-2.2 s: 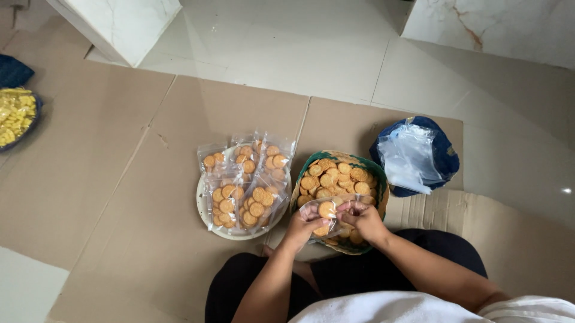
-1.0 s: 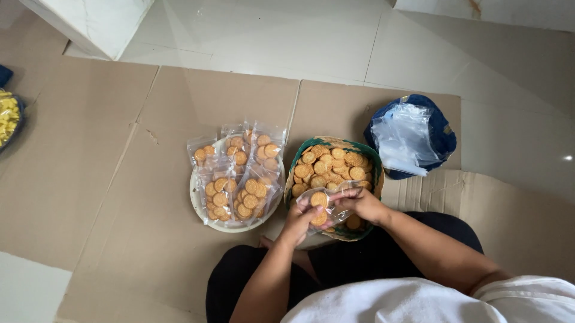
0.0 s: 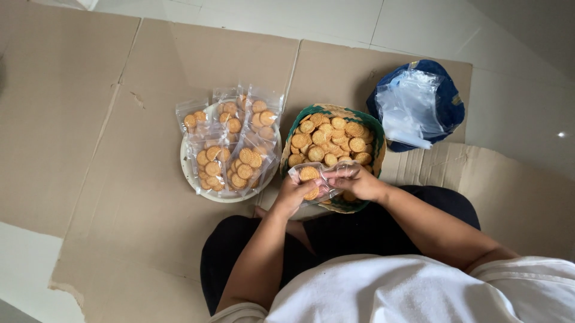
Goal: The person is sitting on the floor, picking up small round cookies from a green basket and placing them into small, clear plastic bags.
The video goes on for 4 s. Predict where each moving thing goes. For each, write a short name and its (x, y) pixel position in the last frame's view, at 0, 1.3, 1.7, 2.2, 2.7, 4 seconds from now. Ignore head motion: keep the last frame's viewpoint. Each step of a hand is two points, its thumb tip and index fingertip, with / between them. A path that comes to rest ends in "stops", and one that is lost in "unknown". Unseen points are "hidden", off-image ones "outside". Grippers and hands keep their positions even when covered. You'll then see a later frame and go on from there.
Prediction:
clear zip bag with cookies: (316, 181) (319, 172) (318, 167) (329, 165) (350, 186) (334, 169)
left hand: (321, 181)/(316, 174) (316, 176)/(308, 159) (316, 172)/(311, 159) (314, 171)/(313, 157) (336, 205)/(340, 195) (332, 195)/(337, 178)
right hand: (329, 186)/(323, 176) (335, 166)/(334, 172) (344, 156)/(344, 160) (353, 151)/(353, 157) (362, 179)/(367, 182) (357, 166)/(358, 165)

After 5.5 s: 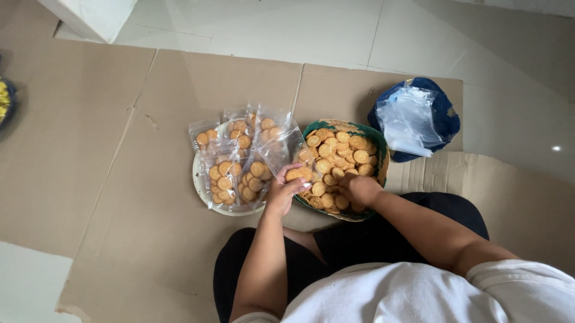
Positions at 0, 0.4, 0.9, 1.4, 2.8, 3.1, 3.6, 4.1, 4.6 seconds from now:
clear zip bag with cookies: (289, 160) (298, 163) (313, 169) (319, 175) (333, 192) (327, 186) (316, 164) stops
round golden cookie: hidden (356, 140) (355, 129) (333, 136) (333, 200) (328, 191) (315, 169) stops
left hand: (305, 181)/(299, 165) (310, 185)/(305, 168) (315, 194)/(314, 177) (316, 198)/(318, 181) (328, 203)/(332, 194) (321, 195)/(324, 184) (312, 188)/(310, 170) (312, 188)/(306, 176) (313, 190)/(307, 180)
right hand: (349, 192)/(347, 189) (362, 145)/(360, 140) (360, 132)/(361, 124) (342, 138)/(343, 132) (346, 195)/(339, 193) (337, 181)/(345, 184) (345, 180)/(347, 173) (354, 182)/(352, 178) (343, 154)/(345, 147)

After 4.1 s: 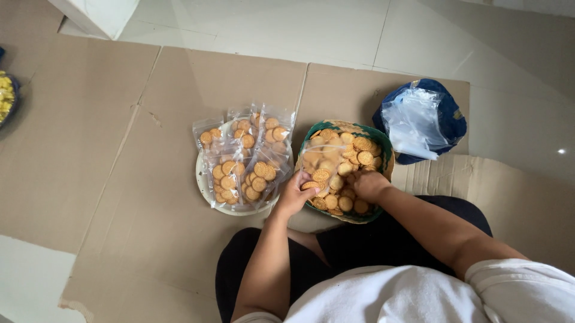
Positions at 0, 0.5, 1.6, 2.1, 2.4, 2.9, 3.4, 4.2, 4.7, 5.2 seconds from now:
clear zip bag with cookies: (323, 167) (321, 169) (338, 188) (339, 196) (332, 182) (320, 170) (319, 168) (328, 174) (329, 182) (336, 188)
round golden cookie: hidden (350, 154) (339, 192) (341, 203) (331, 190) (317, 181) (319, 180) (325, 187) (328, 191) hidden
round golden cookie: hidden hidden hidden hidden hidden hidden (359, 149) (357, 131) (335, 173) (332, 191)
left hand: (317, 191)/(312, 178) (318, 193)/(312, 183) (334, 207)/(336, 193) (335, 198)/(337, 195) (324, 190)/(326, 183) (312, 190)/(312, 173) (312, 189)/(311, 172) (317, 195)/(319, 177) (321, 199)/(324, 180) (327, 206)/(330, 190)
right hand: (359, 186)/(357, 181) (350, 158)/(352, 151) (350, 192)/(353, 184) (353, 197)/(356, 192) (345, 173)/(351, 174) (359, 189)/(362, 180) (366, 151)/(364, 146) (362, 135)/(372, 124) (345, 173)/(343, 169) (354, 192)/(338, 189)

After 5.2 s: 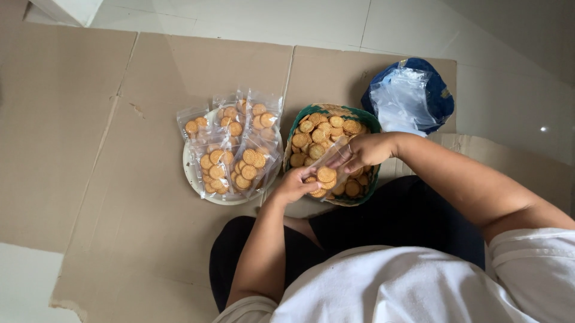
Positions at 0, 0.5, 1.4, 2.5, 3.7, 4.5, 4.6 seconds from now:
clear zip bag with cookies: (330, 170) (331, 174) (329, 175) (334, 183) (288, 149) (300, 152) (299, 152)
round golden cookie: (326, 174) (328, 179) (323, 176) (326, 180) (283, 152) (298, 158) (296, 158)
left hand: (321, 189)/(324, 173) (330, 195)/(324, 187) (332, 192)/(330, 181) (332, 193)/(334, 186) (290, 157)/(288, 152) (310, 170)/(304, 149) (308, 166)/(302, 150)
right hand: (348, 173)/(333, 172) (348, 180)/(335, 177) (350, 179)/(336, 172) (360, 179)/(342, 179) (355, 181)/(360, 171) (348, 174)/(357, 170) (346, 169)/(346, 161)

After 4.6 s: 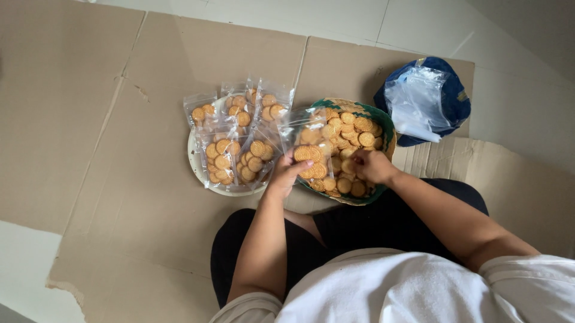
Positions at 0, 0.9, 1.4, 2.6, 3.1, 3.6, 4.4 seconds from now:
clear zip bag with cookies: (306, 148) (320, 159) (324, 166) (326, 171) (324, 167) (315, 155) (308, 158)
round golden cookie: (303, 154) (314, 164) (318, 169) (318, 172) (314, 168) (305, 160) hidden
round golden cookie: hidden (360, 126) (343, 139) (338, 170) (331, 169) (321, 156) (311, 160)
left hand: (315, 164)/(309, 146) (322, 179)/(320, 160) (326, 183)/(326, 163) (327, 184)/(327, 171) (324, 178)/(322, 167) (316, 170)/(312, 152) (311, 173)/(304, 151)
right hand: (351, 168)/(351, 160) (367, 125)/(366, 117) (350, 142)/(351, 132) (346, 169)/(345, 166) (344, 152)/(341, 154) (362, 170)/(365, 164) (362, 167)/(361, 169)

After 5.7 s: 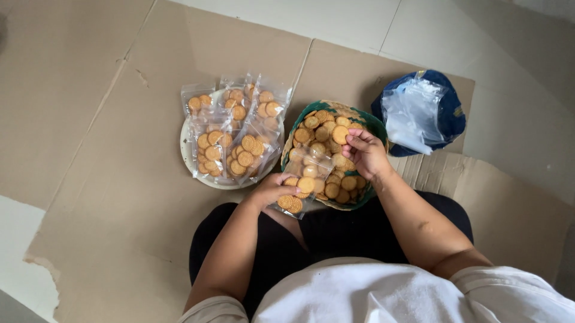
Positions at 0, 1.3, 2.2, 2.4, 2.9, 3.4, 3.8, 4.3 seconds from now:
clear zip bag with cookies: (302, 184) (306, 188) (308, 201) (310, 200) (303, 195) (300, 186) (282, 163) (292, 179)
round golden cookie: (305, 184) (313, 194) hidden hidden hidden hidden hidden hidden
round golden cookie: (341, 135) (312, 181) (315, 193) (313, 193) (305, 183) (297, 178) (274, 159) (286, 173)
left hand: (299, 193)/(300, 181) (305, 204)/(302, 193) (310, 210)/(306, 199) (315, 210)/(310, 195) (312, 200)/(308, 181) (308, 191)/(303, 181) (285, 165)/(279, 156) (296, 185)/(292, 173)
right hand: (348, 137)/(349, 132) (336, 155)/(327, 168) (324, 190)/(318, 187) (321, 188)/(323, 188) (325, 195)/(313, 184) (319, 176)/(308, 165) (344, 186)/(342, 174) (349, 174)/(350, 173)

